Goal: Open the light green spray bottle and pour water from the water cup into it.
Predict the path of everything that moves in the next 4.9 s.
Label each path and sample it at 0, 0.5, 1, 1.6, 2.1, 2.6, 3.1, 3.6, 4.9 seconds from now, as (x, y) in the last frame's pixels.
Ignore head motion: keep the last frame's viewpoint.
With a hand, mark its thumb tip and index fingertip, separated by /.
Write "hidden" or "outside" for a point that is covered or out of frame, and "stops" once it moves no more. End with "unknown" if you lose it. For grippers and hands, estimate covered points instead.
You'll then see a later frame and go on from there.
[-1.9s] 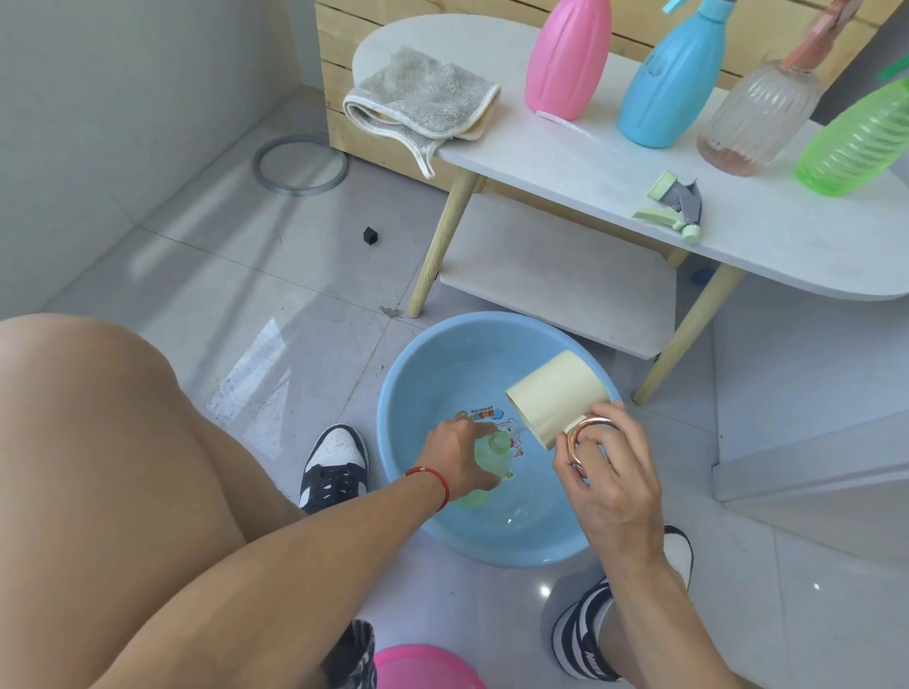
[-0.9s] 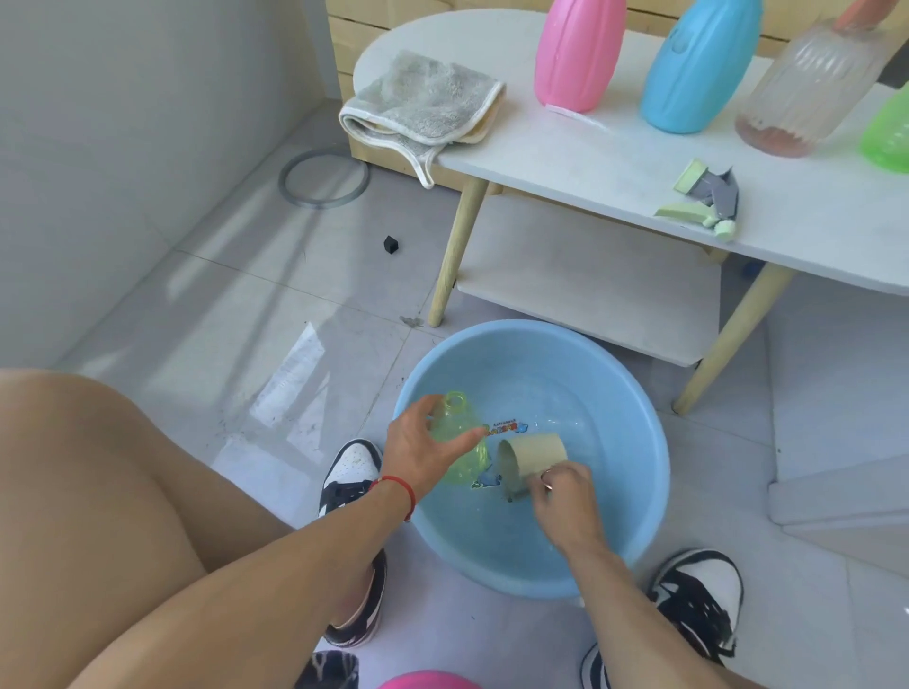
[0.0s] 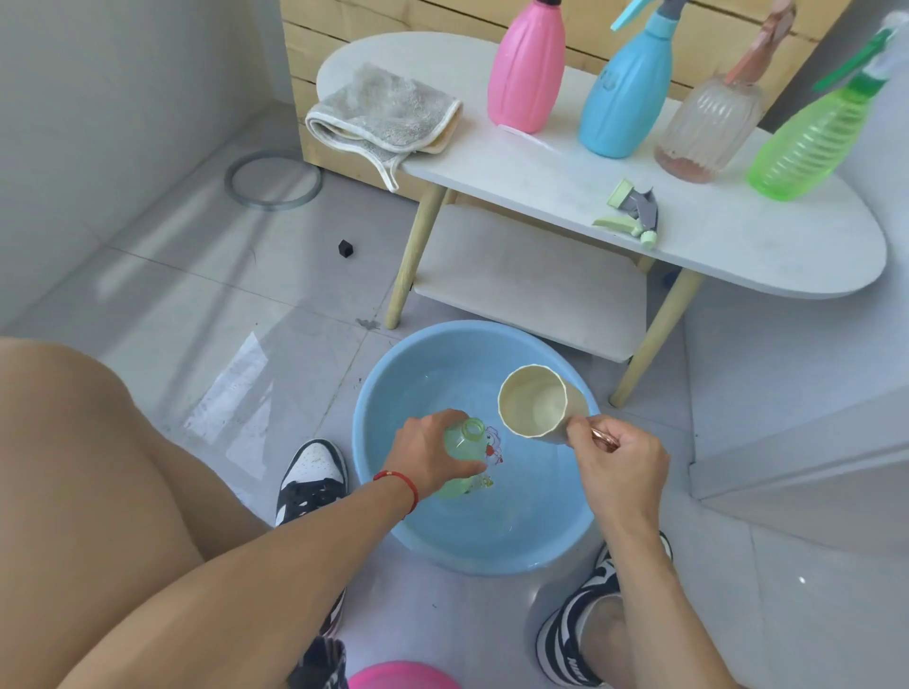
light green translucent bottle: (462, 456) (468, 460) (468, 464) (465, 473) (466, 476) (455, 463) (434, 452) (439, 453) (455, 467)
cream cup with metal ring handle: (541, 403) (537, 412) (543, 407) (541, 405) (530, 403) (542, 439) (487, 436) (514, 406) (525, 411)
left hand: (484, 464)/(465, 419) (488, 467)/(469, 417) (488, 474)/(470, 418) (488, 478)/(466, 423) (488, 481)/(468, 429) (476, 459)/(456, 427) (457, 432)/(427, 425) (470, 447)/(442, 428) (479, 472)/(451, 449)
right hand: (578, 421)/(590, 451) (566, 439)/(586, 470) (572, 430)/(582, 467) (568, 423)/(572, 453) (561, 426)/(562, 459) (544, 439)/(545, 462) (495, 457)/(492, 483) (540, 427)/(545, 455) (551, 435)/(572, 462)

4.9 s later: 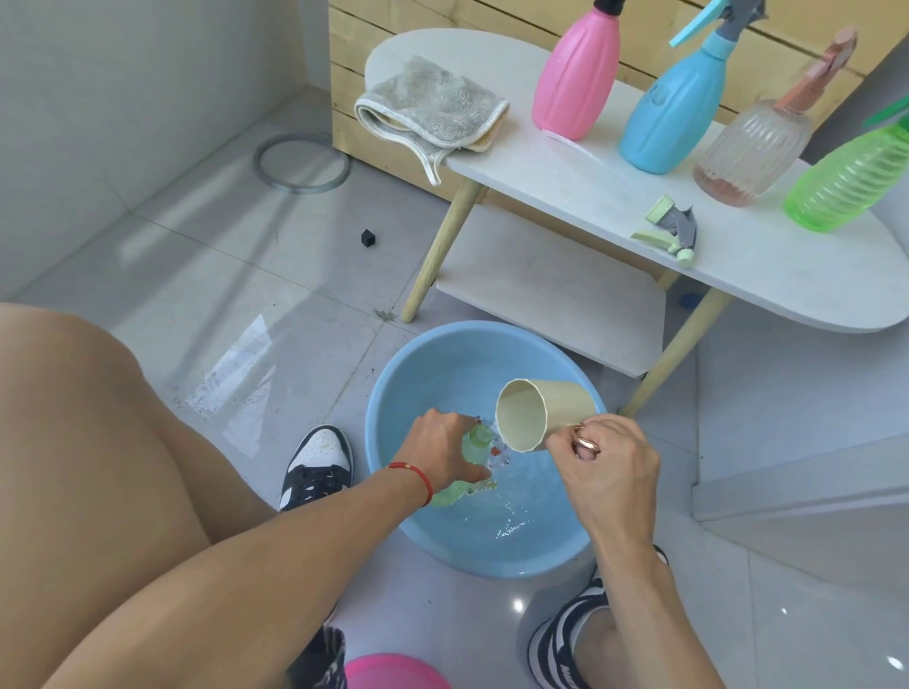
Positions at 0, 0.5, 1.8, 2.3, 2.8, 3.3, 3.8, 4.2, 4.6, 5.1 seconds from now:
light green translucent bottle: (466, 465) (466, 469) (459, 475) (452, 484) (447, 464) (468, 462) (470, 461) (467, 465) (468, 468) (467, 474)
cream cup with metal ring handle: (545, 415) (550, 413) (552, 432) (504, 452) (528, 415) (548, 401) (543, 406) (544, 400) (552, 395) (546, 390)
left hand: (490, 472)/(463, 446) (491, 477)/(461, 450) (495, 473)/(460, 456) (479, 454)/(459, 449) (489, 436)/(457, 432) (500, 452)/(470, 430) (501, 453)/(470, 431) (497, 455)/(465, 437) (497, 459)/(465, 438) (499, 466)/(467, 444)
right hand: (568, 442)/(590, 470) (569, 436)/(584, 468) (567, 443)/(568, 478) (511, 480)/(501, 494) (560, 437)/(546, 449) (588, 412)/(591, 445) (571, 423)/(593, 459) (572, 417)/(591, 456) (580, 412)/(589, 451) (575, 410)/(582, 446)

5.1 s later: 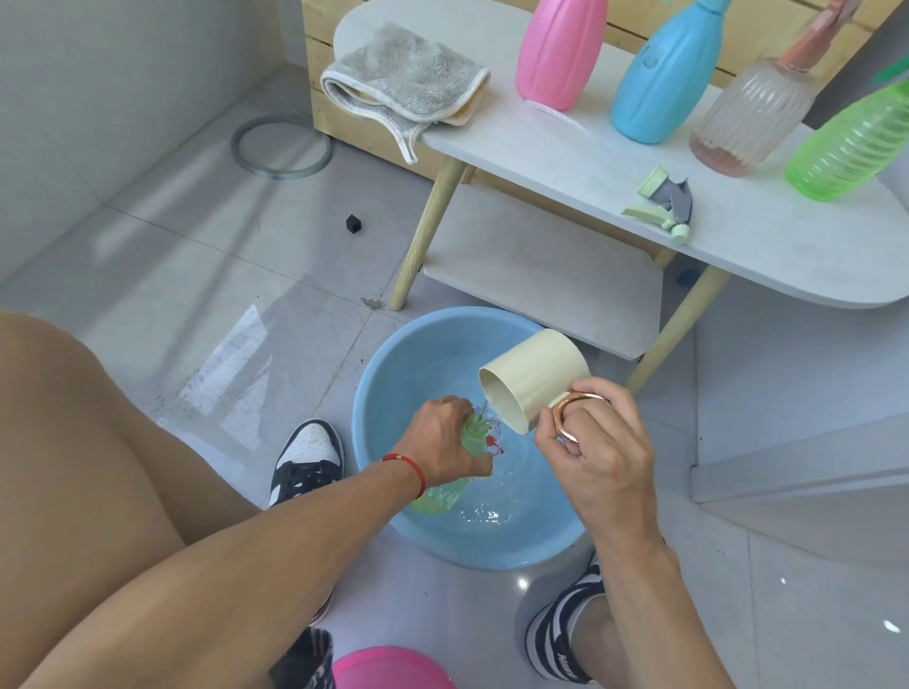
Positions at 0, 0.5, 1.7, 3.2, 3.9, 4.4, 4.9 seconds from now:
cream cup with metal ring handle: (534, 379) (547, 401) (534, 375) (535, 379) (535, 375) (537, 371) (554, 389)
left hand: (490, 457)/(455, 436) (484, 452)/(451, 432) (494, 439)/(455, 422) stops
right hand: (564, 400)/(572, 437) (557, 416)/(561, 447) (573, 392)/(567, 408) (565, 401)/(573, 430) (566, 400)/(574, 432) (570, 399)/(576, 430) (565, 426)/(571, 440)

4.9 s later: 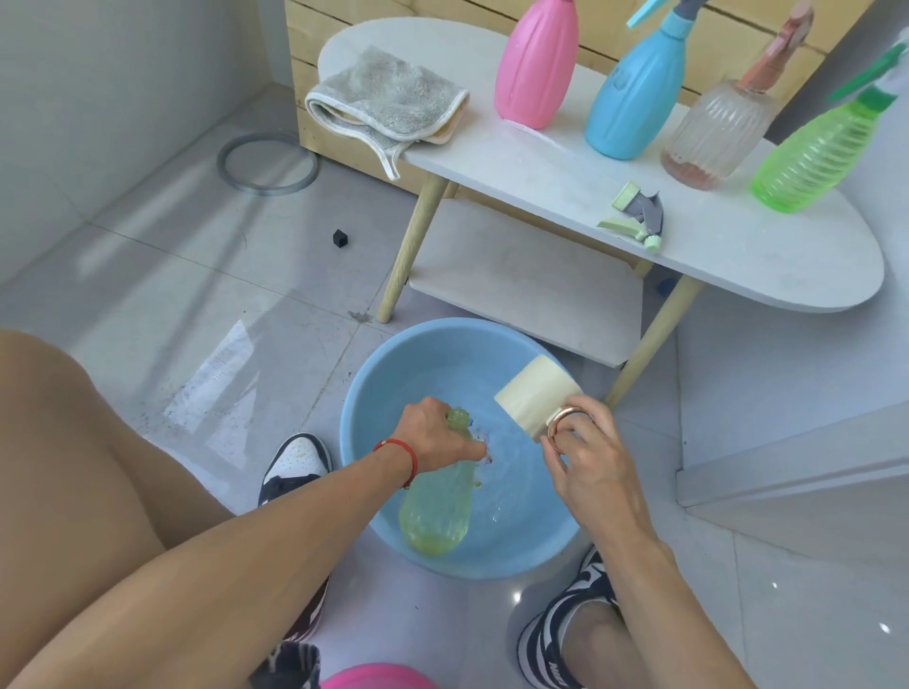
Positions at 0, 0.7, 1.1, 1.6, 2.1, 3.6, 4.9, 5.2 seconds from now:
light green translucent bottle: (439, 492) (481, 397) (565, 279) (561, 243) (540, 199) (459, 167) (522, 271) (512, 273)
cream cup with metal ring handle: (538, 396) (802, 249) (798, 221) (794, 212) stops
grey and light green spray head: (639, 216) (639, 216) (639, 216) (644, 209) (638, 206) (780, 194) (631, 191) (613, 183)
left hand: (481, 449)/(453, 441) (527, 367)/(493, 353) (615, 239)/(579, 227) (611, 203)/(573, 197) (584, 149)/(568, 134) (495, 182)/(453, 102) (548, 291)/(559, 228) (548, 286)/(555, 224)
right hand: (550, 432)/(555, 446) (894, 249)/(857, 301) (852, 244)/(821, 267) (647, 194)/(651, 184) (644, 179)/(644, 176) (754, 170)/(743, 202) (601, 209)/(591, 198) (570, 181)/(640, 205)

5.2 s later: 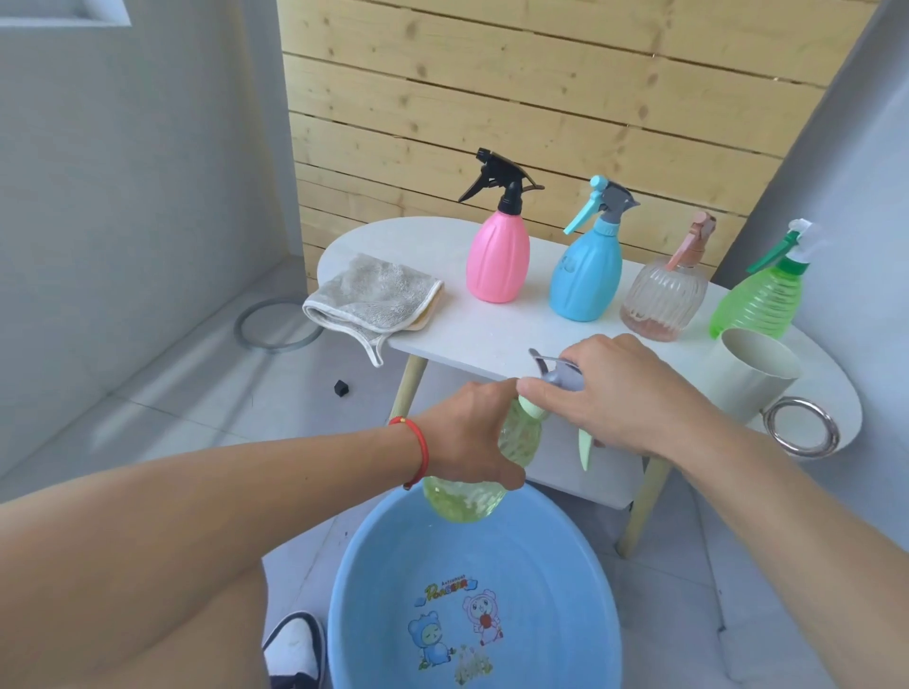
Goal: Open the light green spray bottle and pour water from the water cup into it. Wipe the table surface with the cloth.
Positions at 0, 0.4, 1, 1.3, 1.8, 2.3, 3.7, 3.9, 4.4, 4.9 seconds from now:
light green translucent bottle: (483, 463) (474, 459) (473, 455) (490, 416) (433, 240) (421, 211) (423, 223) stops
cream cup with metal ring handle: (746, 375) (746, 375) (746, 375) (746, 375) (746, 375) (746, 375) (746, 375) (746, 375) (746, 375) (898, 386)
grey and light green spray head: (560, 386) (550, 389) (541, 379) (562, 329) (446, 113) (426, 131) (433, 143) stops
grey and yellow cloth: (374, 298) (374, 298) (374, 298) (374, 298) (374, 298) (374, 298) (539, 321) (532, 309) (595, 345) (697, 378)
left hand: (522, 466)/(521, 407) (511, 474)/(513, 401) (509, 456)/(505, 385) (538, 419)/(504, 352) (483, 232)/(426, 194) (448, 196)/(404, 166) (545, 343)/(568, 318) (558, 326)/(551, 311) (603, 362)/(610, 353) (716, 403)/(725, 380)
right hand: (524, 380)/(590, 398) (509, 399)/(552, 399) (509, 387)/(550, 393) (529, 335)/(561, 356) (553, 285)/(545, 298) (484, 285)/(472, 257) (776, 387)/(774, 359) (756, 390)/(754, 359) (807, 382)/(819, 386) outside

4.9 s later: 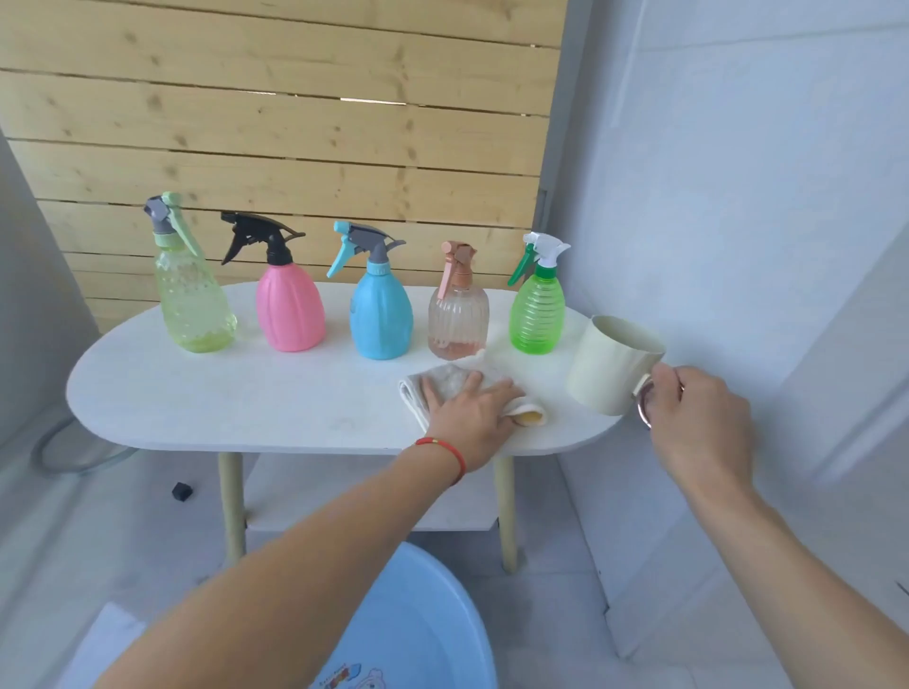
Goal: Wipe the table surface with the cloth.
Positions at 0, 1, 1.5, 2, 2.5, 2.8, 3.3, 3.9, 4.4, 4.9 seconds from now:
cream cup with metal ring handle: (614, 365) (472, 348) (415, 353) (507, 367) (551, 374) stops
grey and yellow cloth: (466, 399) (271, 422) (109, 400) (252, 411) (384, 410) (310, 378) (216, 416) (283, 338) (269, 361) (189, 388)
left hand: (509, 412)/(516, 386) (240, 439)/(323, 430) (203, 384)/(208, 371) (333, 411)/(327, 405) (410, 460)/(432, 391) (348, 359)/(361, 350) (240, 403)/(264, 431) (202, 420)/(212, 386) (186, 427)/(198, 396) (129, 414)/(117, 391)
right hand: (674, 370)/(662, 413) (516, 343)/(520, 380) (459, 344)/(463, 382) (550, 359)/(554, 386) (593, 376)/(595, 399) (388, 358)/(376, 349) (282, 354)/(256, 402) (304, 367)/(332, 335) (288, 382)/(302, 353) (149, 416)/(196, 382)

